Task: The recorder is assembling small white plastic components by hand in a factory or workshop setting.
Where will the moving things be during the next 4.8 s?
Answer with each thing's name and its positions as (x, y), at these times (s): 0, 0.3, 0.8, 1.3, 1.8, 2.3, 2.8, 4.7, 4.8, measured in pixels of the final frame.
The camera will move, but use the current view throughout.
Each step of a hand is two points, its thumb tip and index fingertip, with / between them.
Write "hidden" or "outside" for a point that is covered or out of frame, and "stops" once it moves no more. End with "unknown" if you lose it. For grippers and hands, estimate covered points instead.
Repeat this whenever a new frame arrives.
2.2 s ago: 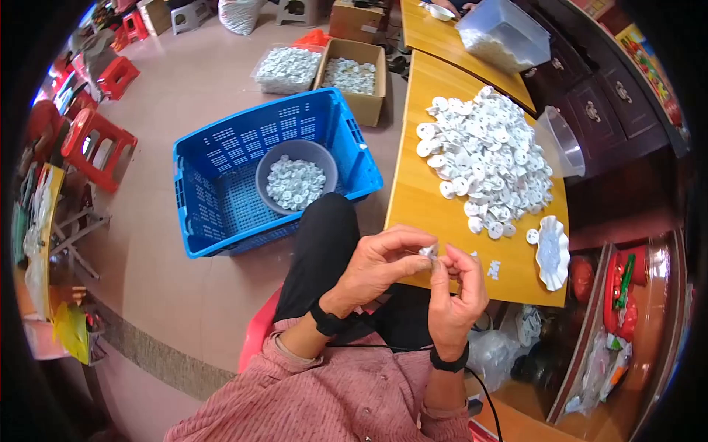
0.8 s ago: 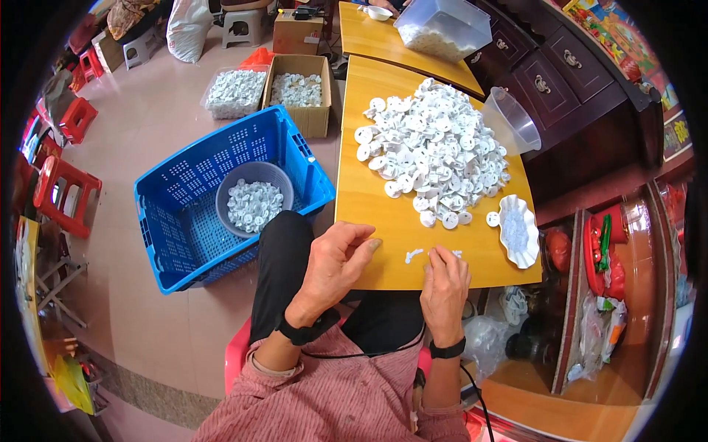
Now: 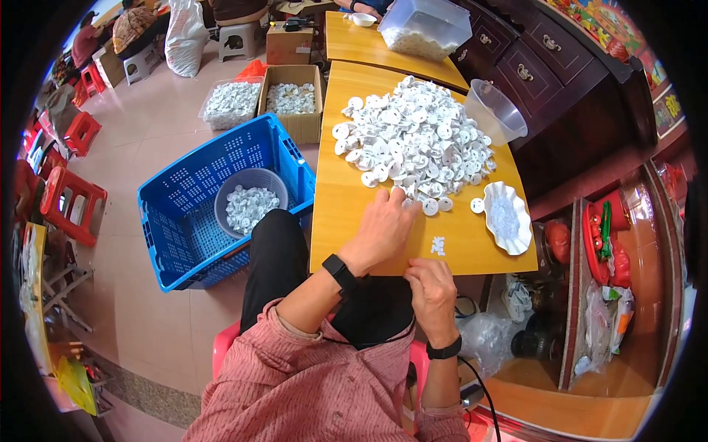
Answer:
white round plastic cap: hidden hidden (392, 229) (397, 265) (399, 271) (399, 277) (391, 269) hidden hidden
left hand: (405, 223)/(416, 205) (403, 227)/(402, 218) (386, 231)/(392, 222) (380, 259)/(399, 251) (382, 265)/(398, 253) (390, 278)/(399, 265) (379, 267)/(391, 254) (347, 189)/(348, 183) (353, 191)/(355, 182)
right hand: (410, 277)/(412, 269) (425, 263)/(422, 263) (427, 261)/(424, 255) (408, 277)/(410, 269) (406, 280)/(413, 270) (404, 283)/(410, 272) (402, 280)/(407, 278) (407, 251)/(405, 235) (407, 250)/(404, 234)

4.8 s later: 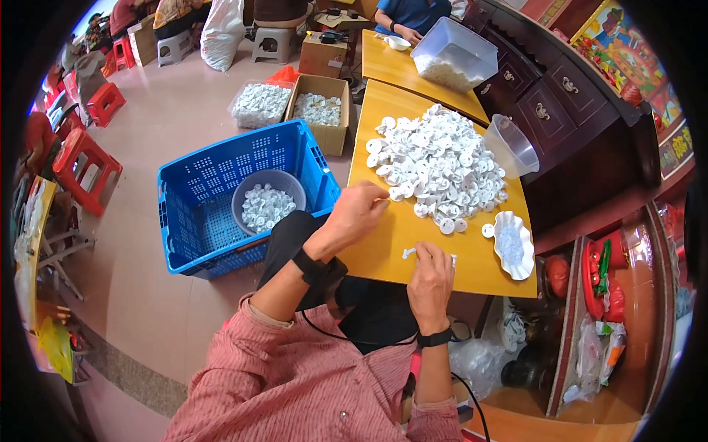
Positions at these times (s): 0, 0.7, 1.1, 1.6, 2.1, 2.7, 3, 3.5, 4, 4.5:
white round plastic cap: (396, 193) hidden hidden (409, 260) (416, 278) (420, 284) stops
left hand: (381, 201)/(383, 194) (396, 214)/(396, 207) (388, 226)/(385, 218) (395, 254)/(412, 246) (402, 277)/(416, 264) (406, 288)/(419, 270) (407, 289)/(421, 271) stops
right hand: (422, 263)/(422, 248) (416, 281)/(425, 263) (414, 288)/(419, 276) (425, 285)/(429, 286) (429, 289)/(432, 288) (431, 291)/(435, 292) unknown

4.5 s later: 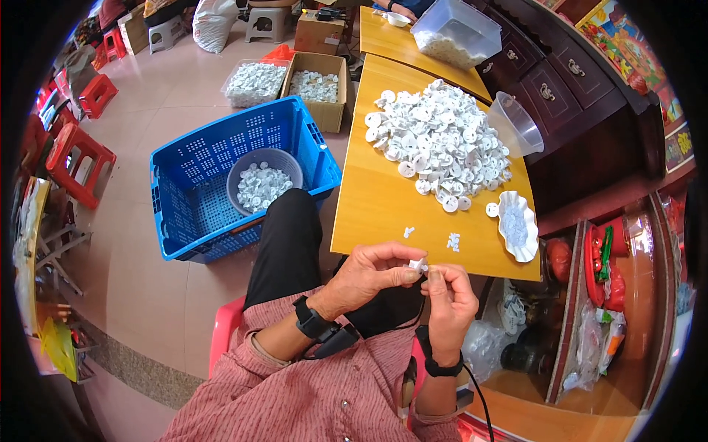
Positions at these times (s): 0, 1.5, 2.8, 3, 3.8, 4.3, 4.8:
left hand: (412, 276)/(422, 256) (298, 142)/(299, 138) unknown
right hand: (431, 274)/(431, 276) (433, 268)/(433, 271) (413, 263)/(417, 264) (417, 262)/(422, 256) (401, 258)/(416, 233) (407, 261)/(416, 239) (400, 266)/(416, 241)

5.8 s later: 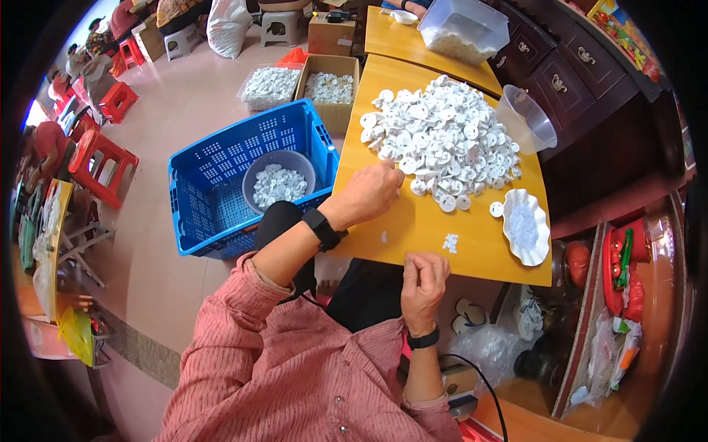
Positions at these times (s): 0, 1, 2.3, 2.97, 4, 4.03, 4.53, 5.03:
white round plastic cap: hidden (384, 279) (385, 263) (382, 263) (380, 265) (380, 263) (307, 168) hidden
left hand: (393, 190)/(394, 185) (392, 262)/(397, 272) (375, 263)/(389, 250) (372, 260)/(387, 251) (375, 263)/(387, 255) (376, 264)/(387, 256) (295, 165)/(308, 171) (366, 180)/(363, 177)
right hand: (408, 260)/(411, 258) (403, 270)/(400, 263) (406, 269)/(410, 270) (395, 271)/(400, 272) (391, 270)/(393, 271) (390, 270)/(393, 271) (390, 268)/(391, 265) (377, 262)/(390, 238)

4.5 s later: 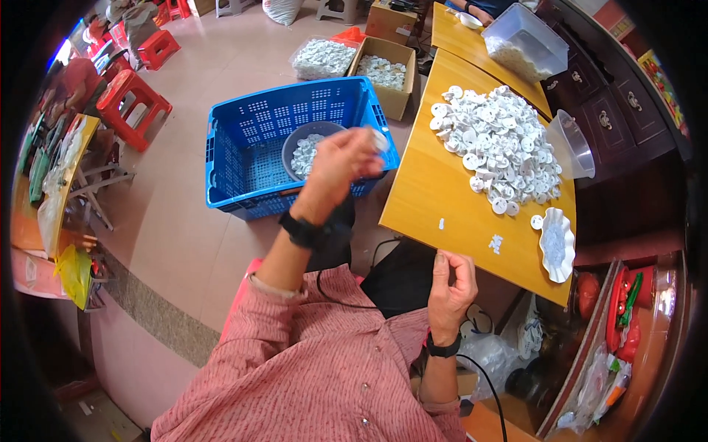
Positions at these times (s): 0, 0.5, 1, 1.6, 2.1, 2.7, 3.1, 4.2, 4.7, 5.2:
white round plastic cap: hidden hidden hidden hidden hidden hidden hidden (451, 206) (449, 247) (449, 255)
left hand: (369, 136)/(377, 145) (433, 167)/(427, 164) (436, 216)/(444, 210) (434, 241)/(445, 237) (436, 239)/(443, 235) (455, 203)/(457, 197) (478, 193)/(488, 184) (445, 211)/(453, 195) (437, 235)/(453, 233) (438, 246)/(453, 239)
right hand: (442, 257)/(444, 254) (426, 249)/(444, 229) (440, 254)/(448, 238) (442, 254)/(448, 246) (443, 253)/(448, 249) (464, 253)/(467, 253) (462, 253)/(466, 253) (458, 256)/(464, 255) (466, 264)/(469, 266) (458, 264)/(461, 266)

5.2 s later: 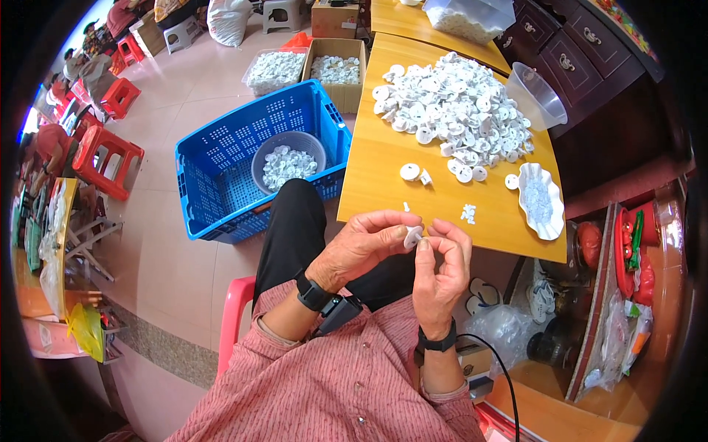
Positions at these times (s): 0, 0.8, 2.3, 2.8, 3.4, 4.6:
white round plastic cap: (410, 171) (410, 171) (410, 171) (413, 173) (402, 175) (403, 224)
left hand: (398, 229)/(415, 219) (399, 232)/(410, 222) (400, 181)/(401, 159) (407, 181)/(412, 166) (407, 185)/(407, 165) (402, 232)/(409, 204)
right hand: (424, 244)/(428, 245) (416, 245)/(421, 244) (399, 236)/(412, 213) (409, 236)/(413, 223) (413, 234)/(417, 230) (423, 240)/(429, 239)

